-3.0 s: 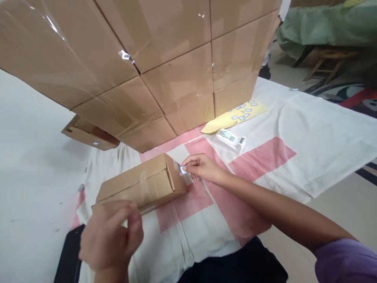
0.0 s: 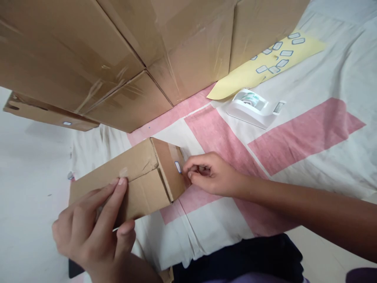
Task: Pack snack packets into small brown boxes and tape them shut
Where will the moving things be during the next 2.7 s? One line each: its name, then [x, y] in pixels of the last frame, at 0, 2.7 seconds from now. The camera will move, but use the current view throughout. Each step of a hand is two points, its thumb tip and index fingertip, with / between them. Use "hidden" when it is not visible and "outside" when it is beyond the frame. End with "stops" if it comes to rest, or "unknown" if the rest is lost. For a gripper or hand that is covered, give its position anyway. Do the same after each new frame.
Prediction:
small brown cardboard box, taped shut: [134, 181] outside
left hand: [127, 219]/[121, 181] [145, 191]/[150, 185]
right hand: [191, 178]/[183, 175] [330, 1]/outside

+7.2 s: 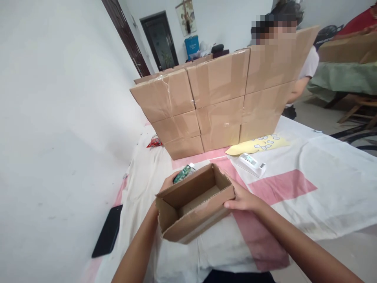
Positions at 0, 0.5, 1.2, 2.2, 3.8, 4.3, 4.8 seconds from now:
green and white snack pouch with cap: hidden [170, 179] [193, 210] [202, 206] [197, 205] stops
right hand: [227, 209]/[216, 168] [223, 212]/[213, 172] [222, 217]/[213, 174] [219, 222]/[210, 177] unknown

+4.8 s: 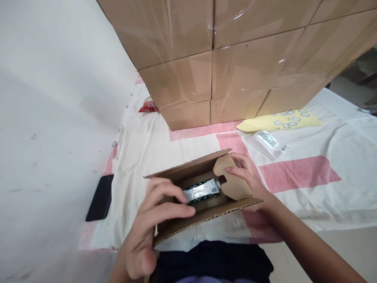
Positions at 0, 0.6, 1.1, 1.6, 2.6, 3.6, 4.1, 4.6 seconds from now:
small brown cardboard box with flaps: [200, 197] [201, 191] [204, 180] [204, 162] [201, 162] stops
left hand: [150, 267]/[191, 210] [171, 190]/[170, 171] [198, 206]/[197, 179] [191, 178]/[196, 157] [188, 177]/[193, 157] stops

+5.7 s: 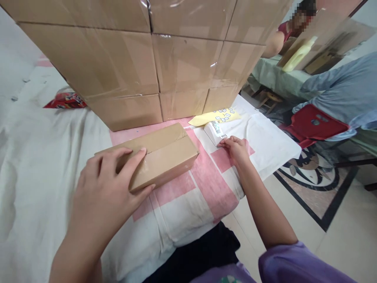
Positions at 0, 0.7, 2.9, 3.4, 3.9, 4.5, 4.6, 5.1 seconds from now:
small brown cardboard box with flaps: [153, 159] [159, 159] hidden [146, 159] [161, 172] [164, 181] stops
strip of clear tape: hidden hidden hidden [221, 146] [228, 164] [183, 163] [179, 160] [162, 158]
right hand: [222, 138]/[231, 144] [225, 138]/[234, 144] [221, 142]/[228, 148] [223, 143]/[231, 153] [240, 163]/[240, 173] [186, 173]/[197, 172] [177, 166]/[191, 167] [164, 161]/[172, 164]

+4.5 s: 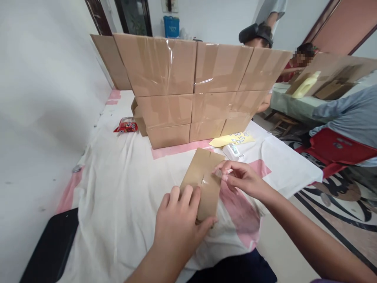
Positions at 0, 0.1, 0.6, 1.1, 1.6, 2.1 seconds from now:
strip of clear tape: [217, 172] [213, 170] [202, 169] [198, 171] [203, 172] [209, 174]
left hand: [211, 210]/[198, 188] [203, 202]/[197, 190] [203, 190]/[195, 199] [201, 189]/[193, 196] [201, 187]/[200, 171] [200, 186]/[199, 172]
right hand: [221, 178]/[226, 180] [214, 174]/[221, 176] [204, 170]/[208, 173] [199, 173]/[205, 176] [204, 175]/[215, 178] [219, 178]/[238, 172]

